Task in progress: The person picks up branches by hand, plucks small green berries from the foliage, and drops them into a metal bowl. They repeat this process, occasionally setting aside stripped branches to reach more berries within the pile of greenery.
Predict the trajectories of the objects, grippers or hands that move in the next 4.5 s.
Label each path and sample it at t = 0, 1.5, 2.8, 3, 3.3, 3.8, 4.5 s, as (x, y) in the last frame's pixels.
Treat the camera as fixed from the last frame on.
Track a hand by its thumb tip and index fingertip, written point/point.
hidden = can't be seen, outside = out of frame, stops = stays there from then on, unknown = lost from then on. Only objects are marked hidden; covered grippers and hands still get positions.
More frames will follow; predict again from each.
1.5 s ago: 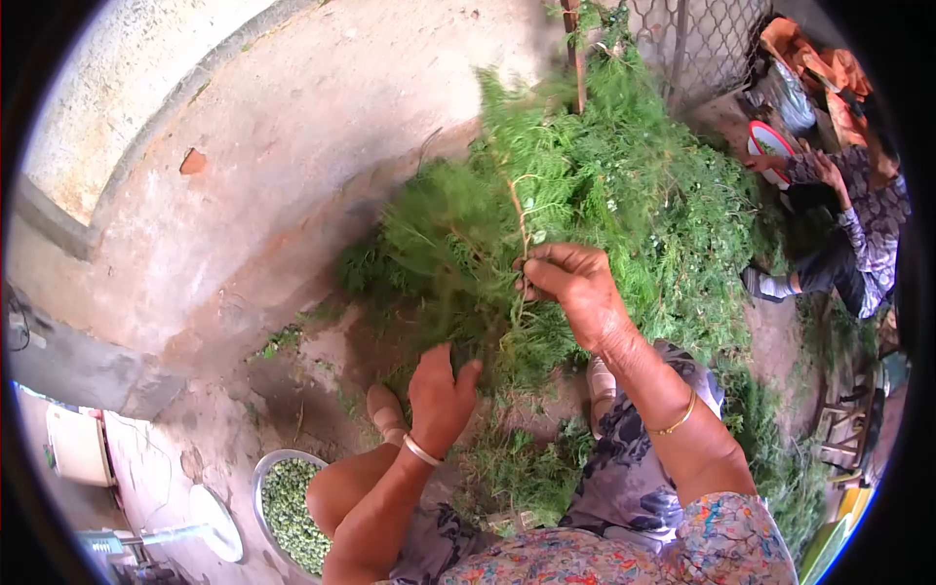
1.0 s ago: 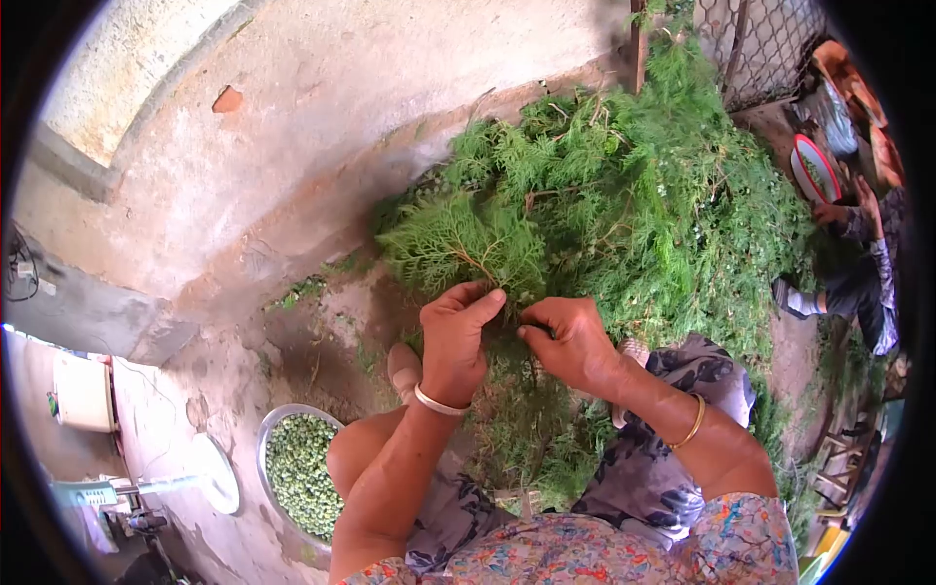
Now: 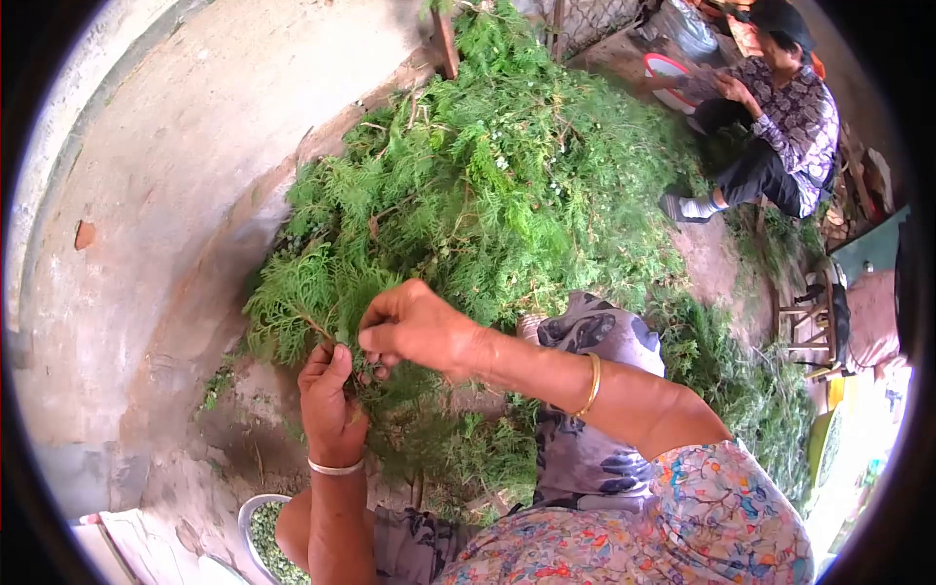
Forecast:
leafy green cypress branch: (333, 333) (342, 341) (327, 351) (328, 353) (339, 360) (321, 369) (316, 366)
handful of green berries: (377, 363) (383, 350) hidden hidden hidden (384, 320) (362, 345)
left hand: (349, 348)/(355, 329) (353, 357)/(364, 341) (324, 342)/(351, 329) (343, 348)/(347, 333) (329, 347)/(336, 352) (280, 354)/(291, 360) (347, 354)/(352, 352)
right hand: (367, 342)/(368, 342) (343, 315)/(367, 343) (371, 354)/(375, 342) (374, 358)/(375, 343) (385, 324)/(381, 318) (394, 284)/(362, 308) (360, 352)/(353, 343)

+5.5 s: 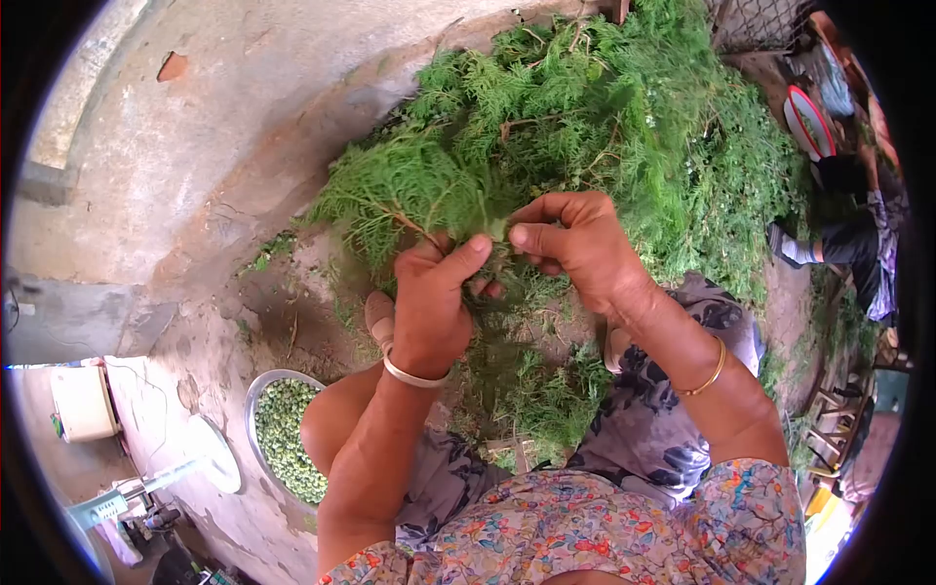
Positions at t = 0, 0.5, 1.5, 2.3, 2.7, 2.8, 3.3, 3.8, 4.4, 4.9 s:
leafy green cypress branch: (442, 238) (451, 243) (446, 248) (451, 237) (463, 212) (468, 203) (506, 175) (454, 172) (482, 204) (485, 187)
handful of green berries: hidden hidden (543, 237) (584, 212) hidden hidden hidden hidden hidden hidden
left hand: (489, 240)/(490, 234) (495, 252)/(499, 245) (434, 216)/(450, 218) (477, 248)/(482, 236) (512, 240)/(506, 231) (497, 235)/(499, 219) (514, 252)/(524, 258) (455, 206)/(455, 190) (473, 223)/(475, 226) (511, 245)/(508, 230)
right hand: (512, 231)/(512, 234) (516, 233)/(521, 231) (500, 252)/(510, 244) (571, 181)/(561, 185) (508, 259)/(506, 255) (510, 251)/(510, 250) (538, 243)/(545, 250) (559, 252)/(572, 268) (556, 242)/(518, 223) (536, 210)/(535, 191)

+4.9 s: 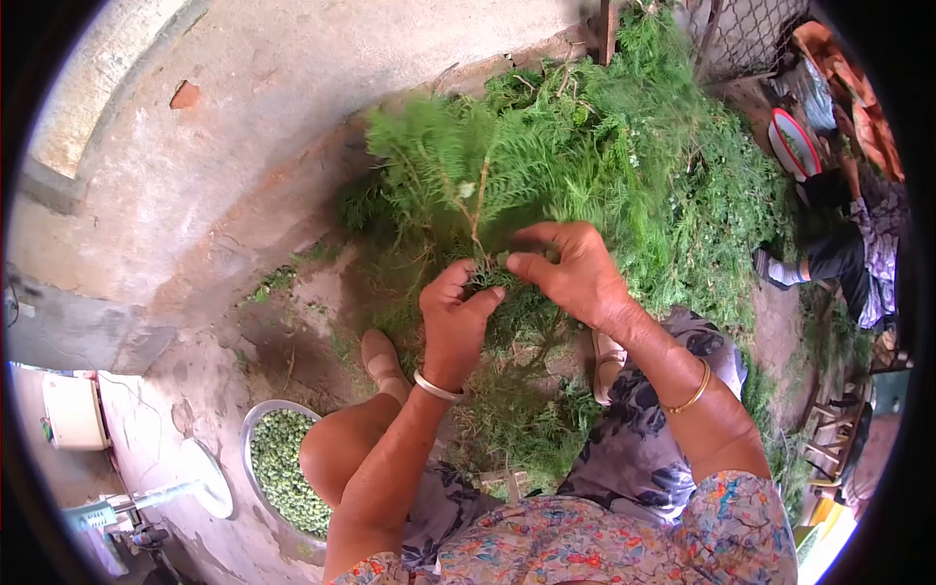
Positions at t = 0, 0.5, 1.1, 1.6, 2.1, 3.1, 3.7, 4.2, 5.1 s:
leafy green cypress branch: (475, 234) (490, 247) (476, 255) (507, 267) (522, 278) (427, 249) (372, 282) (357, 272) (444, 225)
handful of green berries: hidden hidden (559, 231) hidden hidden (433, 342) (205, 509) hidden hidden
left hand: (499, 287)/(496, 273) (511, 301)/(507, 282) (492, 289)/(494, 283) (501, 304)/(498, 296) (515, 315)/(507, 302) (451, 284)/(446, 298) (414, 297)/(414, 315) (394, 287)/(392, 303) (482, 279)/(449, 232)
right hand: (521, 255)/(520, 238) (513, 281)/(520, 270) (556, 210)/(544, 229) (550, 208)/(559, 209) (549, 232)/(566, 235) (401, 293)/(388, 298) (160, 485)/(196, 465) (263, 502)/(280, 465) (485, 315)/(482, 300)

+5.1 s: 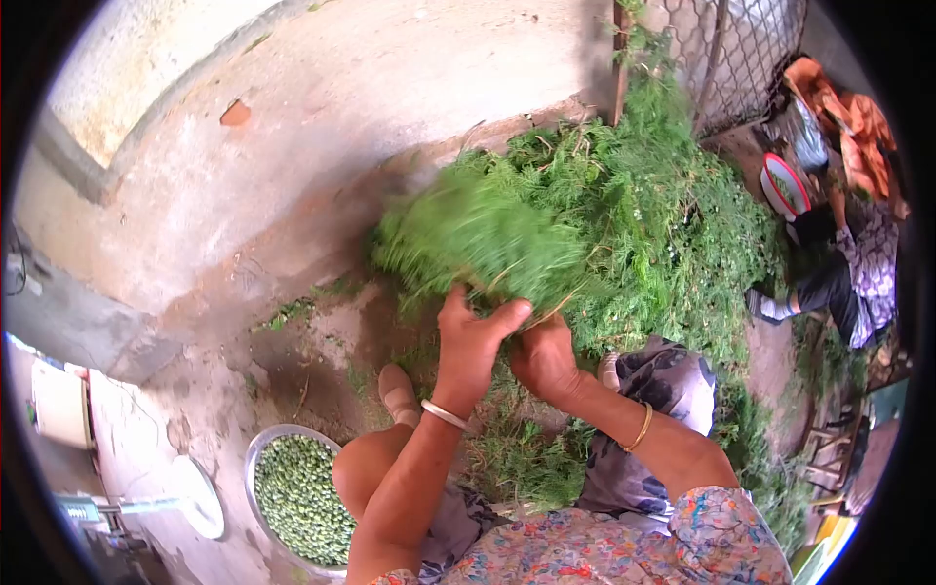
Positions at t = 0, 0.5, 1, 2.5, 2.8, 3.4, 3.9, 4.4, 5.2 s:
leafy green cypress branch: (490, 263) (469, 294) (497, 274) (452, 337) (474, 347) (693, 351) hidden hidden hidden
left hand: (525, 305)/(497, 268) (489, 326)/(482, 295) (483, 336)/(475, 290) (413, 312)/(435, 295) (425, 310)/(438, 299) (399, 304)/(404, 311) (422, 310)/(427, 320) (443, 351)/(443, 354) (585, 272)/(583, 259)
right hand: (516, 342)/(515, 330) (519, 364)/(533, 344) (557, 300)/(544, 291) (591, 423)/(606, 404) (597, 462)/(607, 453) (765, 436)/(756, 439) unknown

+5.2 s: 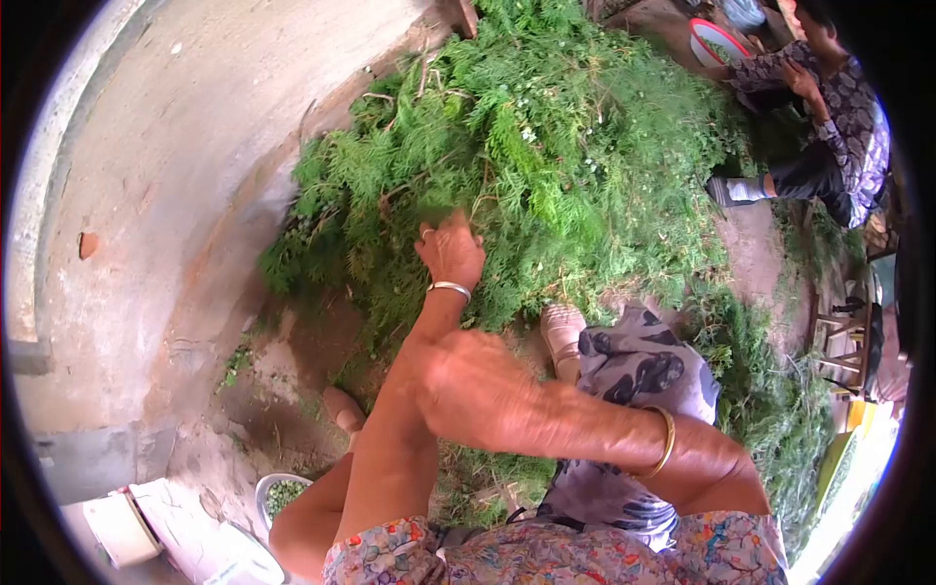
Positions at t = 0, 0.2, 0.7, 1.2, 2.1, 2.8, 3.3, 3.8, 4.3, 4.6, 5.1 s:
slender cypress branch with berries: (475, 241) (479, 238) (448, 253) (373, 378) (462, 349) (442, 340) (272, 282) (281, 349) (283, 378) (304, 374) (280, 385)
left hand: (472, 239)/(464, 223) (468, 246)/(462, 230) (436, 288)/(430, 290) (350, 363)/(361, 345) (493, 374)/(489, 387) (491, 399)/(485, 410) (398, 418)/(383, 421) (288, 388)/(299, 384) (311, 391)/(319, 403) (323, 391)/(327, 386) (295, 408)/(310, 400)
right hand: (429, 382)/(435, 367) (444, 389)/(432, 358) (442, 331)/(431, 317) (399, 317)/(406, 297) (453, 324)/(461, 304) (437, 331)/(457, 309) (337, 365)/(326, 336) (356, 366)/(317, 350) (349, 394)/(320, 377) (324, 348)/(345, 366) (335, 404)/(343, 406)

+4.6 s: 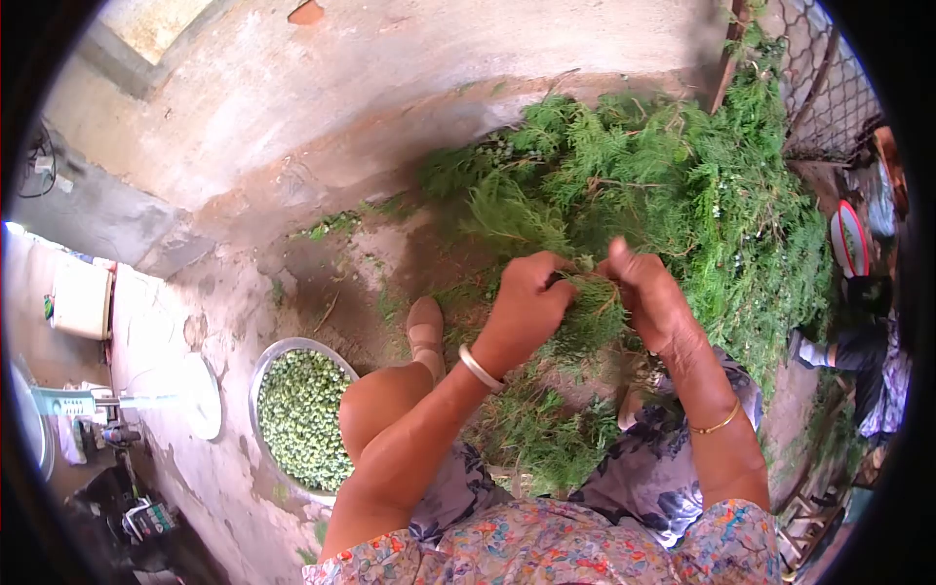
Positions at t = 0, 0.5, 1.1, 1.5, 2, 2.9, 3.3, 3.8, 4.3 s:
slender cypress branch with berries: (556, 256) (555, 248) (567, 248) (556, 247) (576, 232) (553, 222) (600, 194) (623, 185) (583, 203)
handful of green berries: hidden (566, 286) (550, 285) (539, 285) (524, 284) (534, 279) (538, 277) (549, 291) (566, 298)
left hand: (573, 279)/(570, 278) (569, 273)/(576, 276) (594, 285)/(579, 264) (581, 285)/(575, 269) (525, 241)/(540, 248) (588, 267)/(584, 269) (538, 248)/(551, 251) (526, 228)/(580, 259) (572, 243)/(598, 276)
right hand: (611, 247)/(591, 273) (601, 291)/(603, 297) (608, 292)/(615, 293) (603, 298)/(597, 282) (612, 268)/(608, 259) (592, 276)/(591, 278) (622, 254)/(609, 267) (619, 261)/(603, 269) (585, 294)/(581, 281)

